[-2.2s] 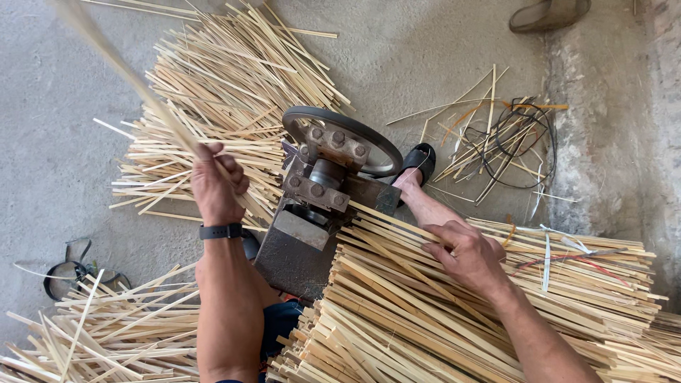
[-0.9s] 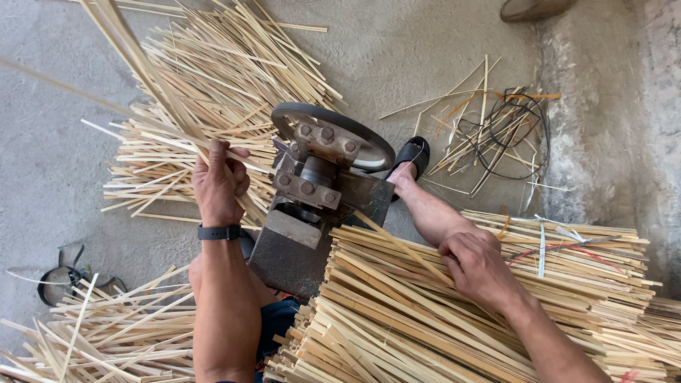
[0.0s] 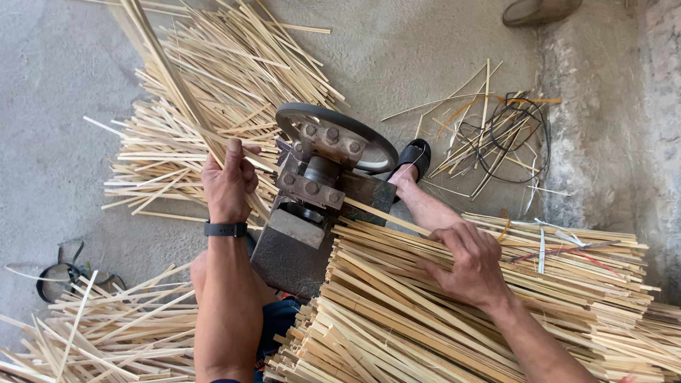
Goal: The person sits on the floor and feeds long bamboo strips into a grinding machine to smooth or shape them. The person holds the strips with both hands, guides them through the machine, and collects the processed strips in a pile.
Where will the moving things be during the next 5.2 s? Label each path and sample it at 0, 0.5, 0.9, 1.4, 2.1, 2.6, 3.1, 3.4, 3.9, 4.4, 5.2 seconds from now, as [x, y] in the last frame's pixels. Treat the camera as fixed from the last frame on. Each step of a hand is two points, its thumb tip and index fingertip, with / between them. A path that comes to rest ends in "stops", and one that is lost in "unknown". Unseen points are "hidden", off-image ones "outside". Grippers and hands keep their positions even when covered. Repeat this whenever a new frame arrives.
bundle of bamboo strips: [181, 94] [157, 98] [110, 91] [171, 84] [96, 132] [166, 83] [116, 120] [163, 86] [124, 124] [181, 92] [116, 111]
bamboo strip: [388, 216] [99, 98] hidden hidden hidden hidden hidden hidden hidden hidden hidden
bamboo strip: hidden hidden [431, 231] [379, 211] hidden hidden hidden hidden hidden hidden hidden
bamboo strip: hidden hidden hidden hidden [399, 222] [258, 162] hidden hidden hidden hidden hidden
bamboo strip: hidden hidden hidden hidden hidden hidden [401, 221] [361, 204] hidden hidden hidden
bamboo strip: hidden hidden hidden hidden hidden hidden hidden hidden [429, 229] [383, 215] hidden
left hand: [229, 140]/[239, 149] [207, 140]/[222, 144] [189, 147]/[208, 148] [232, 140]/[241, 148] [141, 135]/[164, 141] [225, 137]/[228, 141] [173, 138]/[193, 145] [225, 133]/[228, 137] [173, 138]/[190, 144] [234, 136]/[236, 137] [182, 138]/[194, 144]
right hand: [421, 257]/[432, 232] [458, 269]/[459, 263] [475, 252]/[470, 245] [446, 248]/[446, 237] [428, 233]/[426, 225] [439, 253]/[442, 240] [427, 242]/[425, 230] [433, 258]/[435, 245] [452, 252]/[454, 246] [428, 260]/[433, 245] [465, 250]/[462, 241]

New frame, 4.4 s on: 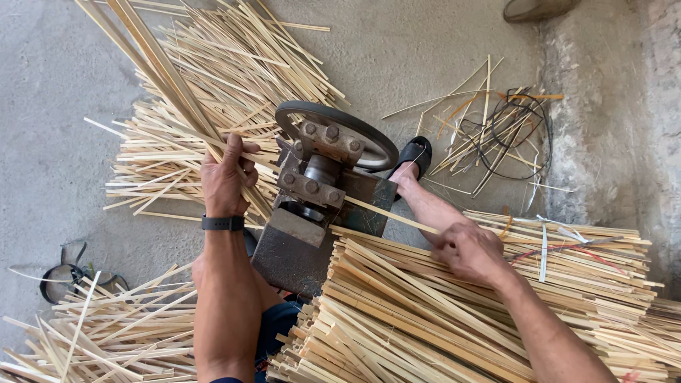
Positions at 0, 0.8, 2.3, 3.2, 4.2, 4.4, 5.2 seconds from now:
bundle of bamboo strips: [179, 96] [116, 117] [152, 97] [150, 98] [172, 98] [139, 115] [186, 97]
bamboo strip: hidden hidden [413, 253] [419, 221] [150, 115] hidden hidden
bamboo strip: hidden hidden hidden hidden [434, 244] [444, 235] [135, 101]
left hand: [233, 138]/[235, 140] [182, 142]/[194, 147] [198, 138]/[206, 141] [223, 147]/[213, 143] [217, 136]/[222, 140] [186, 140]/[199, 142] [235, 136]/[234, 135]
right hand: [430, 257]/[435, 243] [468, 247]/[464, 237] [453, 264]/[454, 257] [462, 237]/[459, 231] [469, 257]/[471, 247] [483, 252]/[484, 241] [446, 278]/[443, 270]

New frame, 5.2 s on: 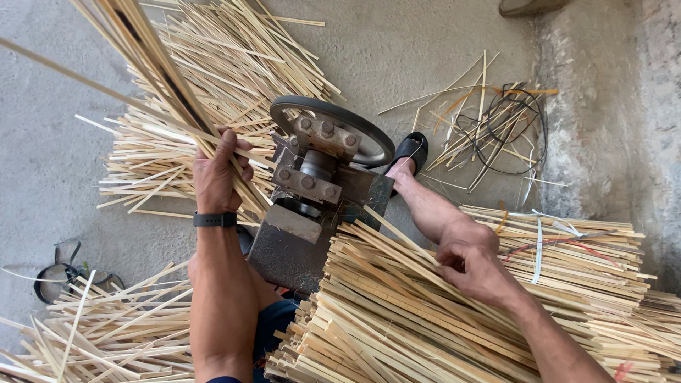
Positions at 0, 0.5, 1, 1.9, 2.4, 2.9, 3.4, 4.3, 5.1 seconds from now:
bundle of bamboo strips: [176, 94] [109, 115] [172, 105] [135, 112] [132, 113] [149, 101] [159, 118] [171, 102] [120, 112]
bamboo strip: [415, 247] [428, 255] [392, 218] hidden hidden hidden hidden hidden hidden
bamboo strip: hidden hidden hidden [398, 220] [61, 109] hidden hidden hidden hidden
bamboo strip: hidden hidden hidden hidden [414, 235] [391, 218] [54, 111] hidden hidden
left hand: [226, 133]/[226, 132] [181, 139]/[192, 149] [227, 143]/[223, 134] [197, 145]/[194, 142] [185, 141]/[193, 142] [227, 152]/[215, 142] [216, 152]/[222, 150] [239, 156]/[228, 143] [193, 150]/[194, 149]
right hand: [440, 273]/[437, 265] [463, 273]/[449, 260] [414, 239]/[413, 216] [416, 239]/[414, 224] [456, 251]/[454, 247] [419, 245]/[417, 224] [458, 261]/[457, 252] [431, 260]/[435, 244] [457, 241]/[457, 233]

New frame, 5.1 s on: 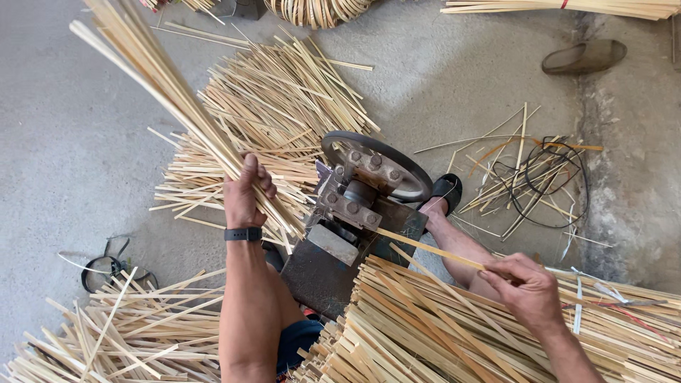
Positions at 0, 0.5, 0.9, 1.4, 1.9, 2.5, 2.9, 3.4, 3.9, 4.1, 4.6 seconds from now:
bundle of bamboo strips: [195, 117] [231, 108] [213, 112] [204, 126] [227, 113] [237, 115] [217, 119] [218, 122] [235, 116] [238, 114] [200, 119]
bamboo strip: [442, 253] [428, 241] [160, 104] hidden hidden hidden hidden hidden hidden hidden hidden
bamboo strip: hidden hidden [440, 273] [437, 252] [420, 239] [404, 233] [144, 98] hidden hidden hidden hidden
bamboo strip: hidden hidden hidden hidden hidden hidden [451, 245] [442, 247] [393, 228] [207, 114] hidden
left hand: [249, 156]/[249, 156] [281, 161]/[269, 149] [255, 152]/[256, 148] [253, 158]/[244, 151] [274, 164]/[262, 149] [277, 157]/[267, 145] [247, 147]/[251, 147] [260, 157]/[253, 147] [276, 156]/[262, 141] [275, 153]/[267, 142] [248, 151]/[247, 146]
right hand: [486, 276]/[486, 267] [452, 280]/[466, 266] [472, 304]/[472, 302] [475, 278]/[475, 269] [453, 256]/[451, 253] [456, 283]/[460, 265] [486, 274]/[486, 264] [476, 274]/[476, 266] [450, 284]/[461, 265] [468, 295]/[467, 289] [490, 279]/[489, 269]

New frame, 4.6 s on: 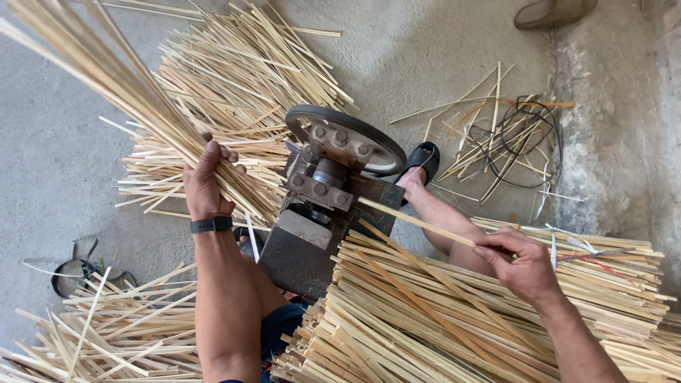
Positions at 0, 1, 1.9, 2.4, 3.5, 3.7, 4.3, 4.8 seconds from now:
bundle of bamboo strips: [154, 112] [150, 103] [186, 99] [138, 109] [116, 88] [111, 94] [153, 78] [125, 115]
bamboo strip: hidden [435, 240] [207, 136] hidden hidden hidden hidden hidden
bamboo strip: hidden hidden [410, 251] [394, 220] hidden hidden hidden hidden
bamboo strip: hidden hidden hidden hidden [396, 223] [161, 116] hidden hidden
bamboo strip: hidden hidden hidden hidden hidden hidden [430, 233] [411, 227]
left hand: [213, 143]/[212, 137] [214, 145]/[216, 134] [242, 145]/[235, 131] [207, 143]/[202, 135] [238, 152]/[227, 141] [244, 151]/[231, 139] [242, 131]/[237, 124] [143, 130]/[133, 124]
right hand: [474, 252]/[472, 242] [468, 258]/[460, 251] [443, 271]/[442, 263] [422, 245]/[420, 231] [444, 269]/[447, 258] [454, 277]/[452, 269] [473, 264]/[469, 250] [452, 253]/[450, 240]

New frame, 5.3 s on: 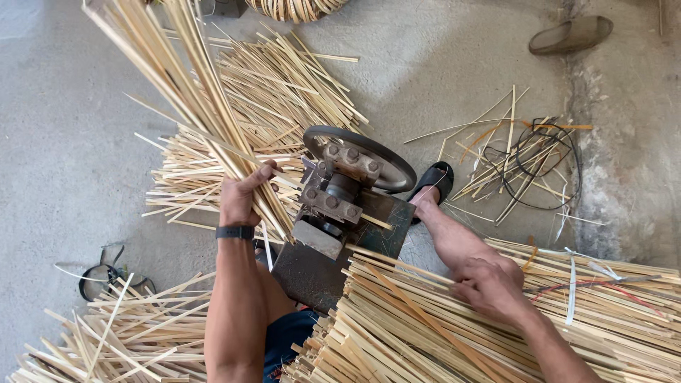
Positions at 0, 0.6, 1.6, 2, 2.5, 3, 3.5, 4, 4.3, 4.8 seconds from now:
bundle of bamboo strips: [202, 112] [188, 117] outside outside stops
bamboo strip: [410, 268] [418, 238] hidden hidden hidden hidden hidden hidden hidden hidden
bamboo strip: hidden hidden hidden hidden [421, 245] [184, 129] [176, 134] [211, 106] [225, 96] [151, 109]
dark bamboo strip: hidden hidden hidden hidden hidden [435, 271] [454, 260] [466, 257] [414, 234] [143, 134]
bamboo strip: hidden hidden hidden hidden hidden [424, 271] [445, 270] [435, 266] [425, 259] [445, 247]
left hand: [268, 167]/[261, 157] [253, 168]/[251, 164] [114, 361]/outside [166, 269]/[110, 277] [280, 165]/[271, 156] [262, 161]/[273, 156] [242, 164]/[252, 155] [265, 164]/[269, 161] [273, 162]/[281, 163] [220, 156]/[235, 154]
right hand: [452, 288]/[455, 280] [448, 263]/[446, 253] [460, 300]/[463, 293] [481, 280]/[478, 271] [447, 268]/[444, 249] [475, 296]/[476, 289] [482, 281]/[482, 270] [467, 264]/[467, 256] [449, 281]/[457, 269] [494, 269]/[485, 262]

